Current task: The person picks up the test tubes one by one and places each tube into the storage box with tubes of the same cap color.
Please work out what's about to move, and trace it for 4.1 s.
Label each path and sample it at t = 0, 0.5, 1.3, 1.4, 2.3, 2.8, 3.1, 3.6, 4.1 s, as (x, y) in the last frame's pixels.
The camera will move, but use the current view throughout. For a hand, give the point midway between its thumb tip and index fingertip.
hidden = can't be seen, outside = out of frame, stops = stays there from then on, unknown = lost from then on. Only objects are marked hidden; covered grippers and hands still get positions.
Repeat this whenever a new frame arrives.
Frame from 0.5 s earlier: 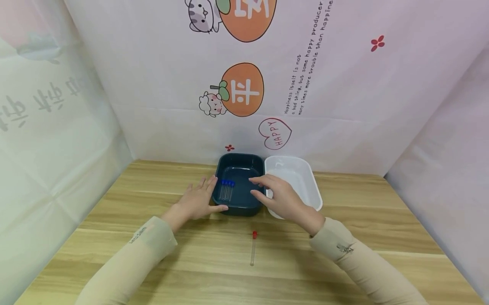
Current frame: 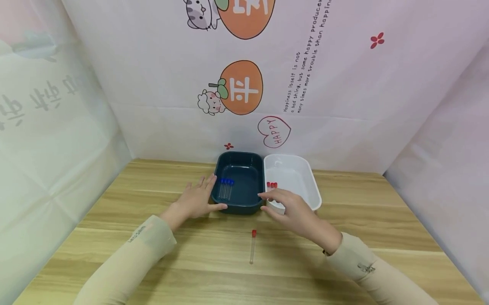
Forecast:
clear test tube with red cap: (253, 246) (253, 246) (253, 246) (253, 246) (252, 245) (255, 241) (255, 242) (261, 233) (271, 219)
right hand: (264, 203) (265, 229) (257, 242) (257, 243) (255, 244) (258, 239) (258, 239) (264, 231) (274, 219)

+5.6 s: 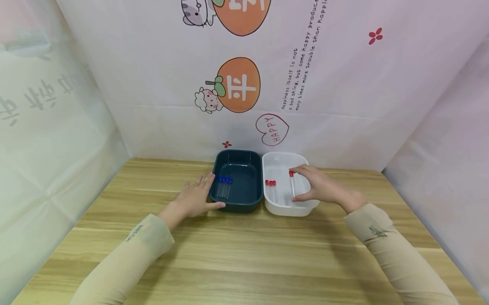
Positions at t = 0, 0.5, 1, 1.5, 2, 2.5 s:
clear test tube with red cap: (293, 186) (287, 187) (281, 189) (281, 191) stops
right hand: (296, 185) (291, 186) (285, 190) (283, 190) stops

